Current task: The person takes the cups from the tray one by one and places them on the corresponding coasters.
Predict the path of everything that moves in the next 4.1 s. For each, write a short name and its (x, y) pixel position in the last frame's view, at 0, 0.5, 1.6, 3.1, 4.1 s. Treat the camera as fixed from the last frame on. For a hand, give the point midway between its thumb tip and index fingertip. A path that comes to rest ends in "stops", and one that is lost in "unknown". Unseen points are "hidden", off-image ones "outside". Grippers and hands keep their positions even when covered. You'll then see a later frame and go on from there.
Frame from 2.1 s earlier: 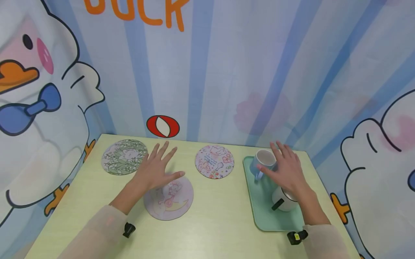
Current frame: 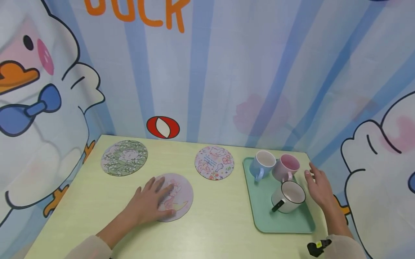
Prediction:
left hand: (177, 191) (177, 197) (179, 200) unknown
right hand: (300, 164) (300, 169) (289, 176) stops

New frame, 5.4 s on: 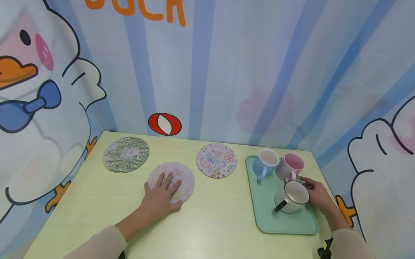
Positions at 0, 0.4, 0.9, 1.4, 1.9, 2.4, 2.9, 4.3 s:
pink round coaster with moon cartoon: (171, 183) (171, 182) (171, 183) (171, 179) (171, 176) (171, 173) (172, 170) (172, 166)
left hand: (183, 186) (183, 184) (184, 186) (185, 183) (185, 180) (185, 176) (185, 173) (184, 170)

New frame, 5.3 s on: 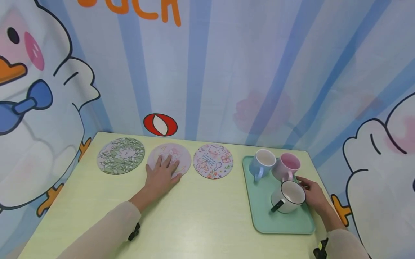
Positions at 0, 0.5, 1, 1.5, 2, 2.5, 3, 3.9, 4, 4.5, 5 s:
left hand: (181, 165) (182, 163) (182, 162) (179, 163) (175, 165) (175, 167) (180, 166) (210, 163) (214, 163) (217, 164) (218, 167)

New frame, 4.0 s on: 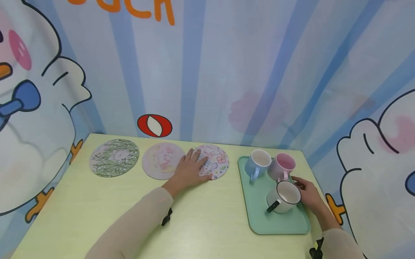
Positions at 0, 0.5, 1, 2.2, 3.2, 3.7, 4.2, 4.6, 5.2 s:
left hand: (209, 163) (213, 165) (213, 168) (214, 169) (219, 172) (229, 170) (238, 171) (244, 173) (251, 173)

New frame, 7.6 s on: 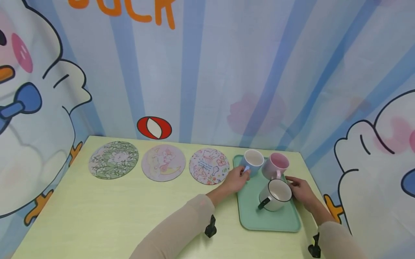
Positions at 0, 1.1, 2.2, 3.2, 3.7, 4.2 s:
light blue mug: (252, 163) (251, 162) (246, 157) (233, 160) (224, 159) (216, 158)
left hand: (246, 169) (245, 167) (237, 158) (223, 162) (215, 161) (207, 161)

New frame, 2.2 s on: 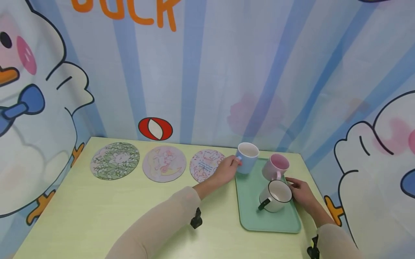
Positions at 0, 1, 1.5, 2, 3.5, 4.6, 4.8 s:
light blue mug: (246, 158) (233, 160) (224, 160) (217, 159) (175, 146) (150, 142) (144, 142)
left hand: (237, 159) (223, 163) (215, 162) (208, 162) (170, 153) (146, 150) (141, 149)

